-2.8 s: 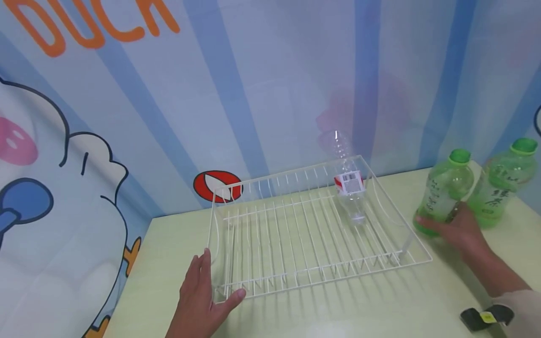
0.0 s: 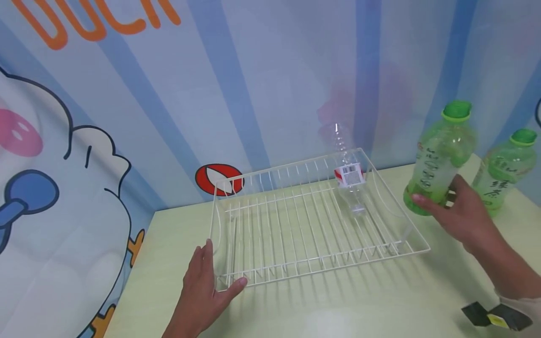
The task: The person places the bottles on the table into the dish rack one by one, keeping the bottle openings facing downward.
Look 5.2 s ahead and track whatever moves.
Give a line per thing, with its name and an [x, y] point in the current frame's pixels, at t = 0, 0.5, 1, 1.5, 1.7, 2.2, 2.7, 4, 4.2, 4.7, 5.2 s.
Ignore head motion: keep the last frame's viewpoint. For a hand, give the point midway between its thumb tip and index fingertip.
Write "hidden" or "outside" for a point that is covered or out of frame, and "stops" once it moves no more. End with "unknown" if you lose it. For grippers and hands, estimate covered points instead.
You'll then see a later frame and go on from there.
green tea bottle: [439, 161] [427, 158] [410, 162] [392, 168] [382, 174] [363, 186] [350, 191] [329, 214] [329, 215] [325, 219] [319, 225]
right hand: [411, 183] [406, 183] [395, 187] [380, 190] [376, 192] [368, 194] [361, 194] [349, 203] [348, 205] [344, 207] [336, 212]

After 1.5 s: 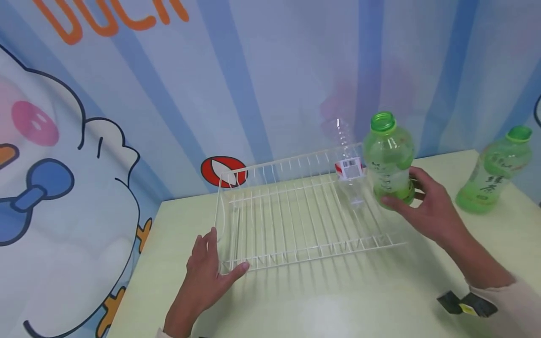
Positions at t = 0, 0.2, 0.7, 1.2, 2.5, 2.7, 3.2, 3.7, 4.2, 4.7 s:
green tea bottle: [390, 162] [380, 168] [362, 179] [349, 184] [328, 206] [328, 207] [324, 210] [318, 216] [313, 219] [313, 219]
left hand: [234, 238] [234, 239] [227, 232] [226, 219] [269, 212] [277, 214] [283, 217] [288, 219] [292, 225] [290, 225]
right hand: [378, 183] [374, 185] [366, 187] [360, 188] [348, 196] [347, 197] [343, 200] [336, 204] [327, 207] [330, 204]

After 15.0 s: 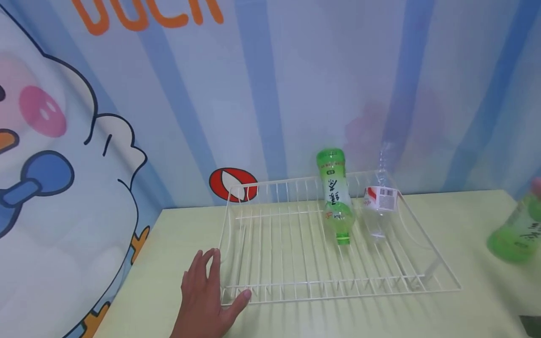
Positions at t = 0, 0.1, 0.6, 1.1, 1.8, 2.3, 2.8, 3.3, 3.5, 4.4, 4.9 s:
green tea bottle: [524, 226] [524, 226] [524, 226] [524, 226] [524, 226] [524, 226] [524, 226] [524, 226] outside outside outside

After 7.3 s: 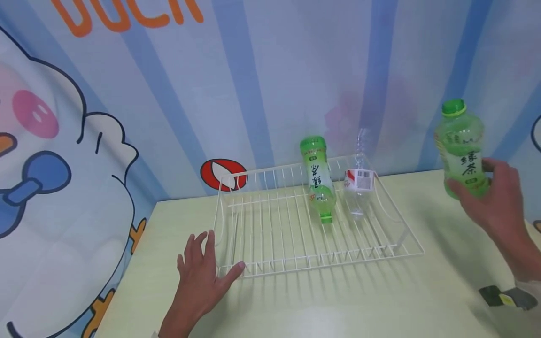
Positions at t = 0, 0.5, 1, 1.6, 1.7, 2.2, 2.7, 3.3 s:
green tea bottle: [462, 153] [453, 148] [436, 147] [423, 151] [420, 152] [395, 163] [375, 174] [355, 194]
right hand: [450, 170] [444, 166] [435, 164] [426, 166] [424, 167] [408, 173] [390, 180] [374, 191]

